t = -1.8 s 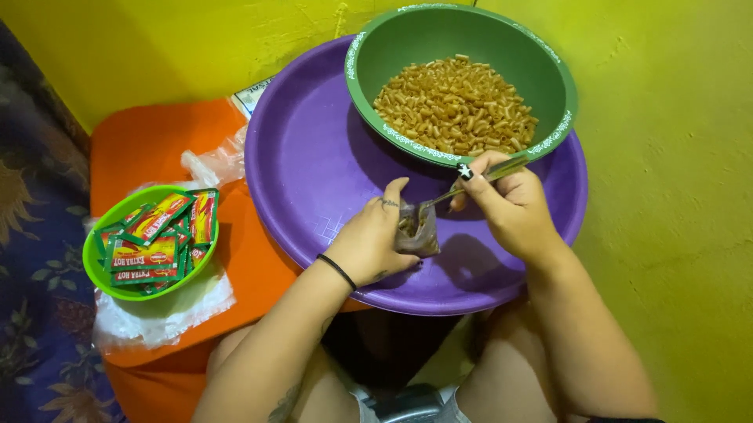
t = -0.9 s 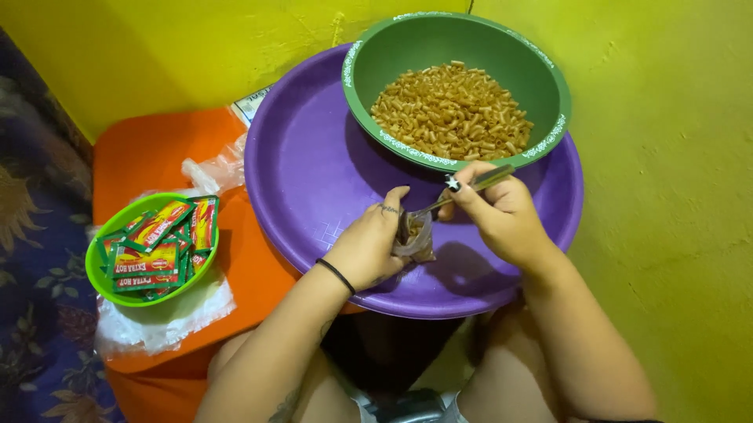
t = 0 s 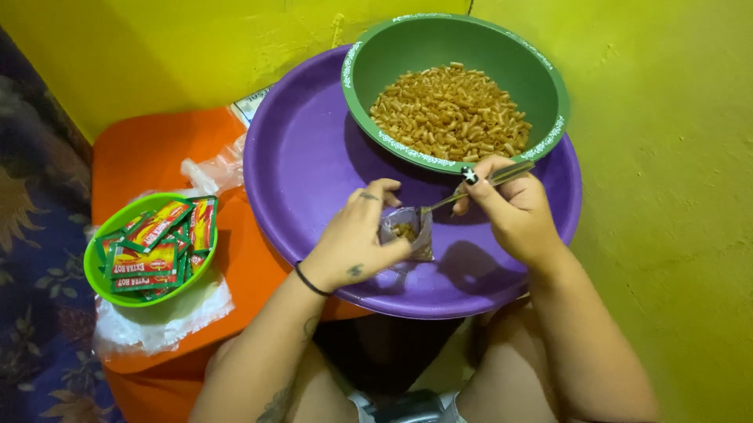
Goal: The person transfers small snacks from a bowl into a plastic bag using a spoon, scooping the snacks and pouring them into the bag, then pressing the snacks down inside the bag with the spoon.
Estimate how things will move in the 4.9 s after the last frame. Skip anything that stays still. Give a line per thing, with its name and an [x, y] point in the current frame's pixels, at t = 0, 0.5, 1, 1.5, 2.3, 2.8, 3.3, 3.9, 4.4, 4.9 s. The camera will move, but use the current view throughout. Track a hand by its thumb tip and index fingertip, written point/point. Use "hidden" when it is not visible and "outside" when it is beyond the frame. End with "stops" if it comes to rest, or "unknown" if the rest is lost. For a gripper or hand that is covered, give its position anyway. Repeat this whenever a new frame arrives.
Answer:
left hand: [403, 246]/[394, 188] [382, 231]/[392, 217] [383, 226]/[411, 210] [383, 228]/[393, 217] [379, 225]/[386, 216] [378, 227]/[398, 211] [379, 229]/[394, 222] [375, 219]/[397, 204] [401, 247]/[395, 235] [398, 250]/[395, 236]
right hand: [469, 179]/[469, 192] [466, 180]/[463, 195] [450, 191]/[450, 206] [462, 180]/[459, 196] [452, 180]/[453, 193] [460, 178]/[457, 193] [457, 178]/[458, 193] [461, 174]/[458, 189] [473, 171]/[470, 185] [459, 176]/[458, 192]

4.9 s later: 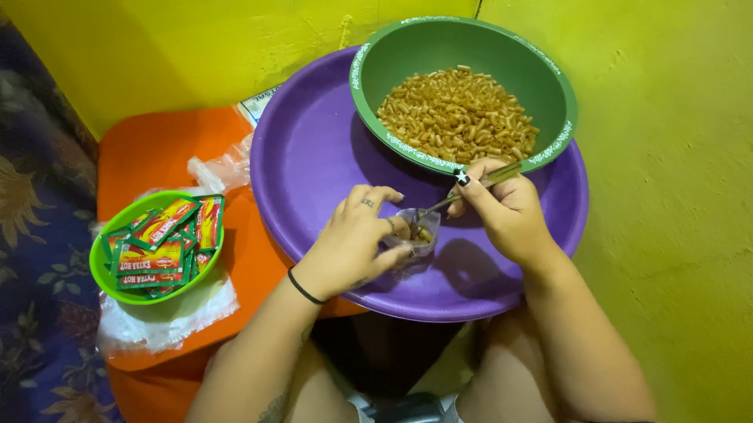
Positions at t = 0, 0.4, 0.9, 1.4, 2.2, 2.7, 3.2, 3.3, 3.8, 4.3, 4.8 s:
metal spoon: [456, 197] [454, 201] [458, 204] [454, 204] [514, 136] [520, 146] [511, 146] [517, 146] [471, 181] [447, 196] [454, 203]
small clear plastic bag with snacks: [416, 236] [416, 237] [415, 238] [425, 244] [415, 245] [410, 224] [406, 227] stops
left hand: [401, 253]/[399, 239] [400, 254]/[394, 245] [392, 261]/[389, 251] [403, 263]/[405, 186] [396, 241]/[410, 244] [402, 239]/[398, 238] [387, 222]/[377, 226] [390, 223]/[365, 212] [375, 230]/[371, 209] [382, 237]/[376, 216] [378, 226]/[371, 208]
right hand: [463, 179]/[462, 196] [455, 187]/[456, 202] [460, 188]/[461, 202] [450, 193]/[453, 205] [536, 124]/[526, 135] [546, 120]/[527, 139] [541, 118]/[524, 139] [550, 118]/[534, 138] [490, 146]/[480, 165] [463, 175]/[448, 195] [471, 173]/[463, 198]

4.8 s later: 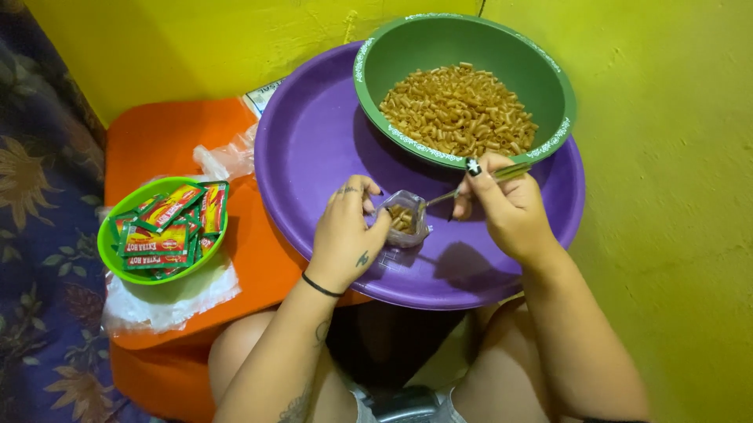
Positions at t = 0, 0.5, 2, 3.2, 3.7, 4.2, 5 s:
small clear plastic bag with snacks: [405, 220] [409, 223] [411, 230] [413, 231] [417, 237] [412, 239] [411, 230]
left hand: [381, 214]/[375, 196] [400, 253]/[393, 234] [394, 250]/[390, 236] [405, 258]/[399, 234] [406, 253]/[401, 239] [394, 248]/[393, 235] [392, 246]/[389, 236]
right hand: [474, 163]/[466, 188] [480, 161]/[471, 185] [475, 161]/[467, 183] [468, 170]/[462, 194] stops

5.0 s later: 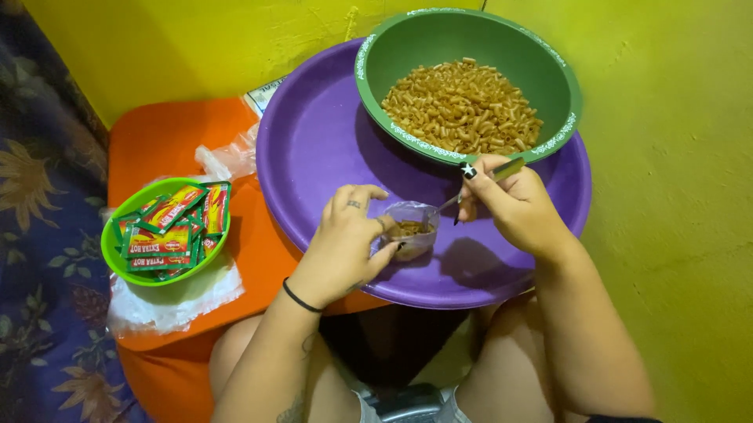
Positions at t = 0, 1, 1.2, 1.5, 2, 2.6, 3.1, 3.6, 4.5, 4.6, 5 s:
left hand: [393, 247]/[389, 237] [418, 260]/[411, 235] [403, 244]/[401, 231] [405, 251]/[403, 238] [392, 244]/[390, 237] [400, 254]/[395, 242] [388, 250]/[386, 242] [387, 252]/[384, 239] [404, 262]/[400, 239] [396, 255]/[397, 240] [394, 254]/[393, 241]

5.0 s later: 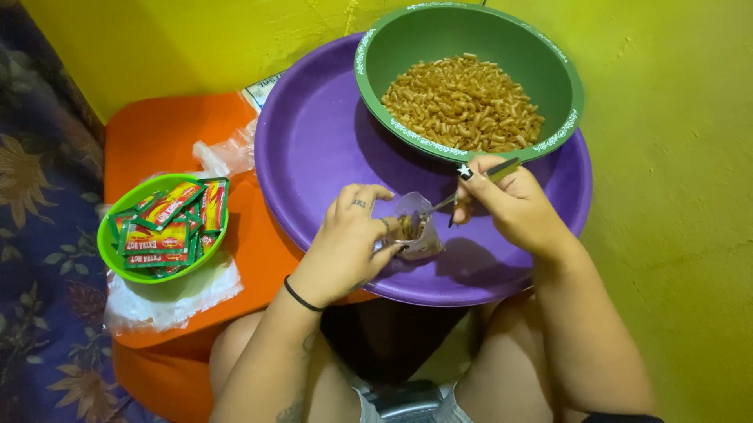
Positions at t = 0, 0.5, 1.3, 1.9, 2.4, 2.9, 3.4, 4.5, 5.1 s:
metal spoon: [458, 196] [467, 191] [468, 189] [457, 202] [465, 190] [517, 125] [524, 133] [483, 157] [517, 136]
small clear plastic bag with snacks: [413, 227] [416, 240] [407, 238] [412, 239] [401, 225] [414, 231] [401, 219] stops
left hand: [394, 250]/[393, 237] [384, 242]/[384, 234] [395, 246]/[389, 235] [395, 251]/[392, 241] [374, 227]/[374, 217] [409, 258]/[389, 171] [409, 248]/[392, 222] [404, 249]/[383, 225] [409, 251]/[379, 186]
right hand: [464, 172]/[461, 195] [480, 166]/[475, 189] [481, 162]/[477, 185] [463, 176]/[462, 198] [477, 168]/[472, 188] [537, 106]/[520, 116] [561, 104]/[532, 127] [515, 129]/[493, 151] [537, 115]/[521, 131]

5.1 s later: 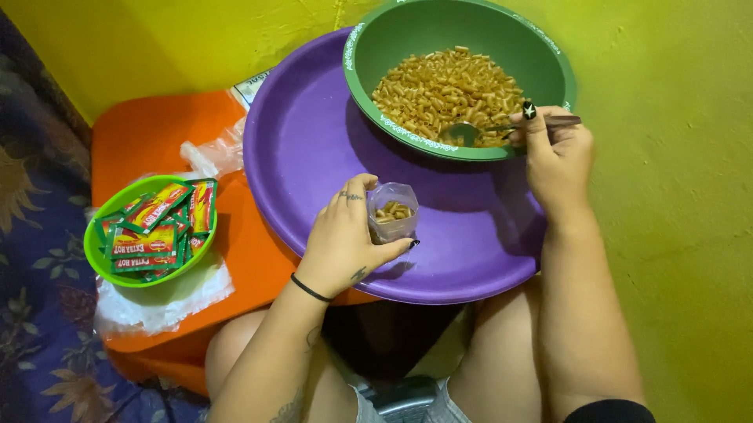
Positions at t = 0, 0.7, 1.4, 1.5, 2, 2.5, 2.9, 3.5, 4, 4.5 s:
metal spoon: [509, 128] [526, 123] [471, 146] [458, 157] [444, 186] [446, 193] [444, 194] [462, 182] [449, 192] [452, 191]
left hand: [403, 246]/[372, 181] [381, 211]/[367, 189] [369, 218]/[363, 186] [369, 217]/[368, 189] [367, 217]/[355, 193] [372, 219]/[355, 194] [379, 221]/[358, 196] [401, 231]/[392, 216] [399, 260]/[385, 232] [394, 247]/[393, 233]
right hand: [528, 106]/[513, 122] [568, 90]/[548, 113] [507, 122]/[486, 138] [477, 138]/[479, 151] [462, 167]/[456, 183] [459, 173]/[451, 193] [458, 176]/[450, 195] [484, 157]/[475, 176] [460, 171]/[455, 189] [460, 170]/[457, 187]

